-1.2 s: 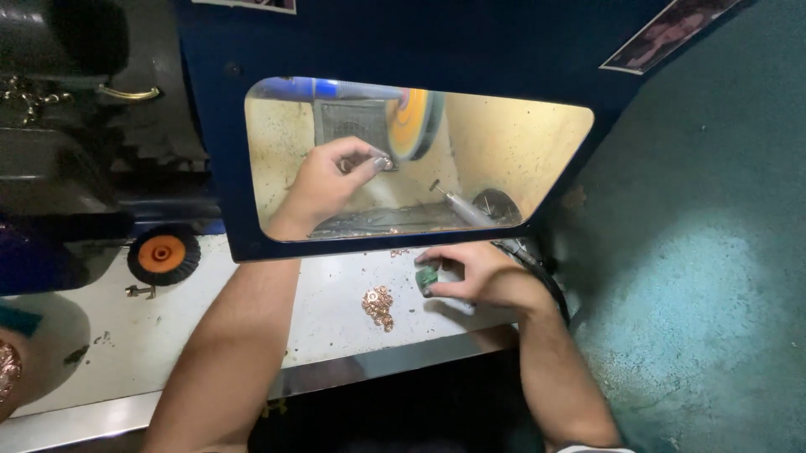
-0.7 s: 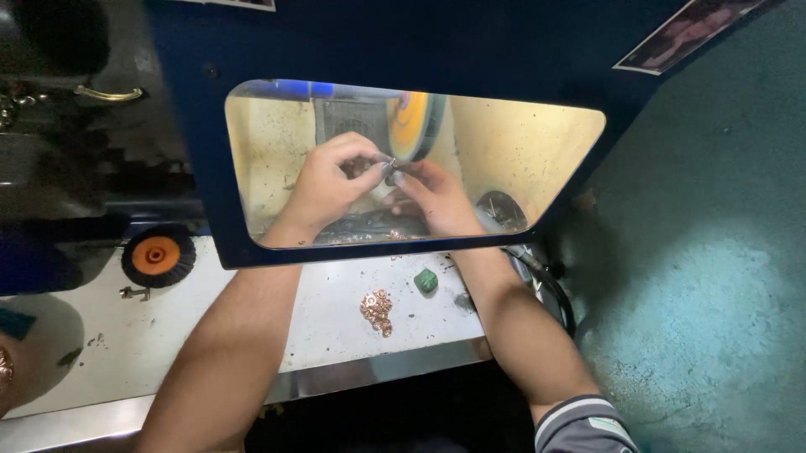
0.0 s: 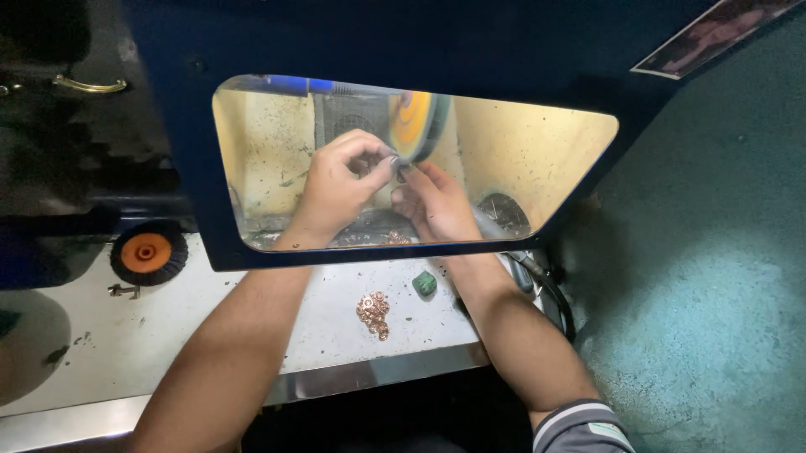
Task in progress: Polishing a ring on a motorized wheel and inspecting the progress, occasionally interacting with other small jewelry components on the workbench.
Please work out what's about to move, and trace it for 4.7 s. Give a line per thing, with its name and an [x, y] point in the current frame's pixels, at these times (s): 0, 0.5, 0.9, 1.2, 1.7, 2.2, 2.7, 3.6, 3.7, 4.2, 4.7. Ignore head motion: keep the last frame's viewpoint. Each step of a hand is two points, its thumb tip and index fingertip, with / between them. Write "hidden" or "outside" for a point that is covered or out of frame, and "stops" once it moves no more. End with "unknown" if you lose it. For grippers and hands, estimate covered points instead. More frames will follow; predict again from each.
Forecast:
left hand: [395, 157]/[395, 158] [391, 161]/[391, 155] [394, 165]/[394, 160] [393, 160]/[394, 154] [389, 177]/[391, 169] [397, 162]/[396, 157] [392, 173]/[393, 171] [402, 167]/[407, 164] [403, 166]/[409, 164] [404, 165]/[410, 162] [392, 152]/[397, 149]
right hand: [401, 166]/[397, 167] [394, 174]/[397, 173] [398, 170]/[394, 170] [397, 163]/[397, 169] [398, 182]/[402, 172] [399, 164]/[398, 168] [404, 182]/[409, 172] [398, 177]/[408, 169] [401, 172]/[411, 165] [402, 170]/[410, 166] [398, 163]/[402, 168]

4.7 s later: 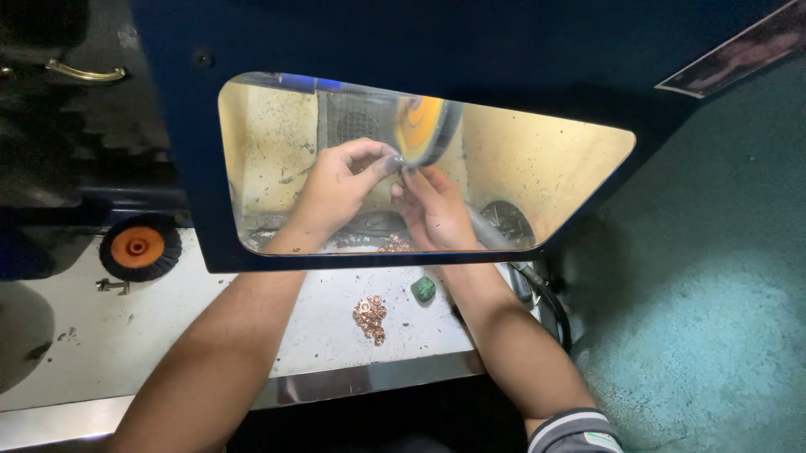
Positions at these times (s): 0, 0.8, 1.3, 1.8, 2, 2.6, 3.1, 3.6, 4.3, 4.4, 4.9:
small metal ring: [402, 161] [404, 165] [401, 181] [402, 184] [400, 181] [402, 177] [403, 180] [404, 166] [407, 175] stops
left hand: [399, 156]/[404, 153] [403, 161]/[407, 159] [397, 188]/[403, 171] [399, 188]/[401, 178] [397, 192]/[400, 181] [395, 178]/[399, 168] [401, 180]/[404, 173] [403, 163]/[401, 155] [406, 173]/[406, 168] [403, 173]/[403, 169] [389, 169]/[402, 169]
right hand: [404, 167]/[407, 171] [404, 170]/[408, 176] [397, 192]/[403, 178] [402, 191]/[400, 179] [402, 189]/[398, 178] [392, 191]/[392, 175] [397, 191]/[400, 175] [405, 168]/[404, 170] [403, 183]/[410, 183] stops

